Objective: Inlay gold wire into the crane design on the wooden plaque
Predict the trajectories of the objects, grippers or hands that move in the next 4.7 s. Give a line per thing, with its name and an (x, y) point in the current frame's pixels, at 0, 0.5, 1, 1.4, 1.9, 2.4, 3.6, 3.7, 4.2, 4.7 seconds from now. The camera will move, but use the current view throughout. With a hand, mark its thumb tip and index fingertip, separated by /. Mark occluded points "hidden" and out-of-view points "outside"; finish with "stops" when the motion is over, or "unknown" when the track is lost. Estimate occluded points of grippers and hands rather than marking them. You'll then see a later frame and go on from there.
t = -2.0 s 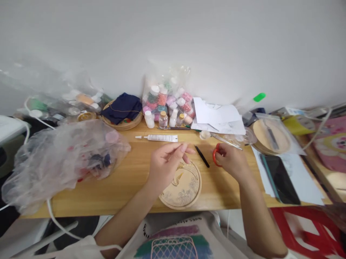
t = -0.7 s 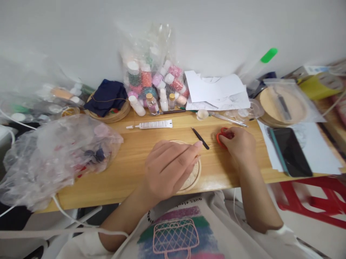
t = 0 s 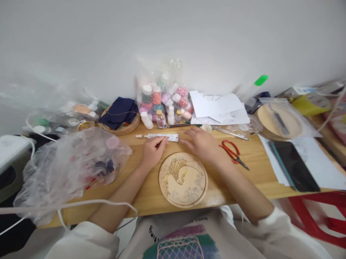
white glue tube: (164, 137) (173, 140) (195, 144) (228, 148) (207, 150) stops
left hand: (168, 137)/(169, 144) (154, 131)/(155, 131) (177, 139)/(177, 142) (191, 134)/(192, 142) (191, 138)/(193, 144) stops
right hand: (182, 141)/(184, 138) (185, 142)/(181, 137) (200, 148)/(201, 135) (216, 139)/(216, 145) (194, 146)/(196, 152) stops

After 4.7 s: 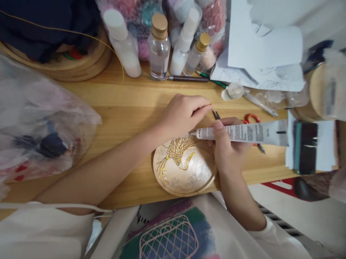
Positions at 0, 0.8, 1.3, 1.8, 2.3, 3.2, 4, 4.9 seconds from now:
white glue tube: (241, 133) (241, 133) (242, 133) (242, 133) (259, 128) hidden hidden (233, 113)
left hand: (211, 105)/(210, 115) (211, 105)/(211, 114) (210, 105)/(212, 112) (210, 106)/(210, 114) (219, 90)/(218, 102) unknown
right hand: (215, 121)/(213, 130) (214, 122)/(211, 132) (215, 122)/(213, 131) (216, 120)/(213, 129) (287, 111)/(247, 121) unknown

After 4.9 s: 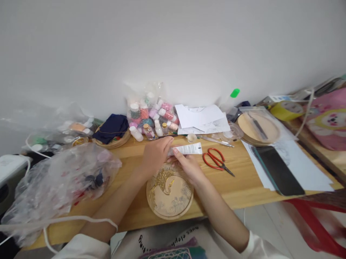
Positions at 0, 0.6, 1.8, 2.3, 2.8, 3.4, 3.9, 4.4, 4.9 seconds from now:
white glue tube: (186, 150) (163, 145) (159, 146) stops
black tweezers: hidden (190, 156) (188, 150) (185, 154) (184, 153) (157, 151) (158, 153) stops
short gold wire piece: hidden hidden (171, 151) (169, 149) (165, 145) (139, 140) stops
left hand: (169, 141)/(172, 142) (153, 144)/(155, 146) (168, 155)/(170, 150) (166, 156)/(169, 150) (160, 153)/(161, 136) (140, 156)/(146, 136) (139, 158)/(147, 136) stops
right hand: (171, 148)/(170, 151) (189, 158)/(189, 157) (176, 147)/(174, 147) (172, 153)/(173, 150) (170, 148)/(171, 146) (143, 144)/(142, 141) (145, 146)/(141, 142) (144, 148)/(138, 142) (144, 148)/(137, 143)

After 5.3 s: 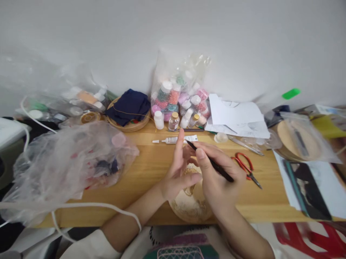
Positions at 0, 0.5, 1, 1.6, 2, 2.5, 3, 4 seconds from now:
black tweezers: (211, 161) (214, 167) (214, 169) (211, 169) (211, 169) (211, 170) (211, 171) (211, 173)
round wooden crane plaque: (191, 191) (191, 191) (191, 191) (191, 191) (191, 191) (191, 191) (191, 191) (199, 179)
short gold wire piece: (185, 140) (196, 163) (195, 163) (194, 162) stops
left hand: (200, 175)/(183, 128) (182, 158)/(187, 154) (185, 171)/(190, 166) (184, 171)/(191, 167) (184, 171)/(189, 166) (183, 172)/(190, 167) (184, 170)/(189, 166) (183, 175)/(180, 178)
right hand: (196, 151)/(194, 145) (201, 166)/(197, 165) (201, 168)/(197, 167) (199, 167)/(196, 165) (200, 167)/(195, 166) (200, 168)/(194, 167) (200, 169)/(195, 168) (198, 171)/(196, 165)

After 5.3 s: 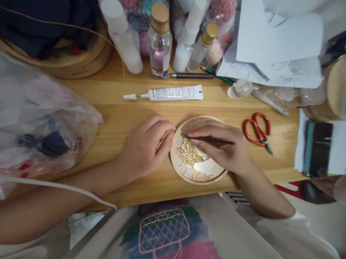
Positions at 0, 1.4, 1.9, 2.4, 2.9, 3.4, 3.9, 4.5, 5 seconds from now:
black tweezers: (210, 139) (212, 152) (209, 152) (209, 152) (211, 152) (239, 154) (244, 154) (259, 150) (258, 149)
left hand: (170, 132)/(175, 132) (173, 140)/(182, 134) (174, 142)/(180, 135) (174, 140)/(182, 135) (175, 142)/(182, 137) (175, 143)/(182, 139) (174, 142)/(184, 138) stops
right hand: (193, 141)/(186, 138) (194, 145)/(192, 142) (193, 146)/(190, 142) (193, 146)/(190, 143) (194, 146)/(191, 141) (218, 144)/(220, 140) (223, 143)/(225, 139) (239, 138)/(243, 138) (239, 138)/(241, 138)

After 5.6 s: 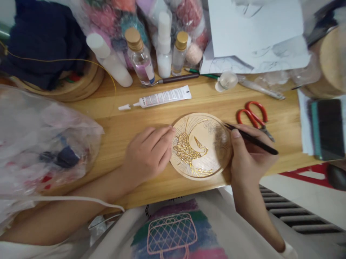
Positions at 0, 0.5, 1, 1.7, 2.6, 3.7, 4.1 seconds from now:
black tweezers: (251, 139) (244, 167) (254, 140) (212, 126) (211, 127) (212, 125) (214, 124)
round wooden crane plaque: (200, 146) (178, 156) (181, 163) (184, 158) stops
left hand: (168, 142)/(177, 132) (157, 133)/(171, 116) (173, 145)/(182, 133) (173, 149)/(181, 138) (174, 149)/(183, 138) (176, 148)/(182, 137) (178, 149)/(183, 135)
right hand: (233, 129)/(237, 127) (222, 160)/(224, 156) (228, 135)/(230, 133) (195, 132)/(192, 130) (195, 132)/(191, 131) (195, 131)/(191, 130) (195, 131)/(193, 129)

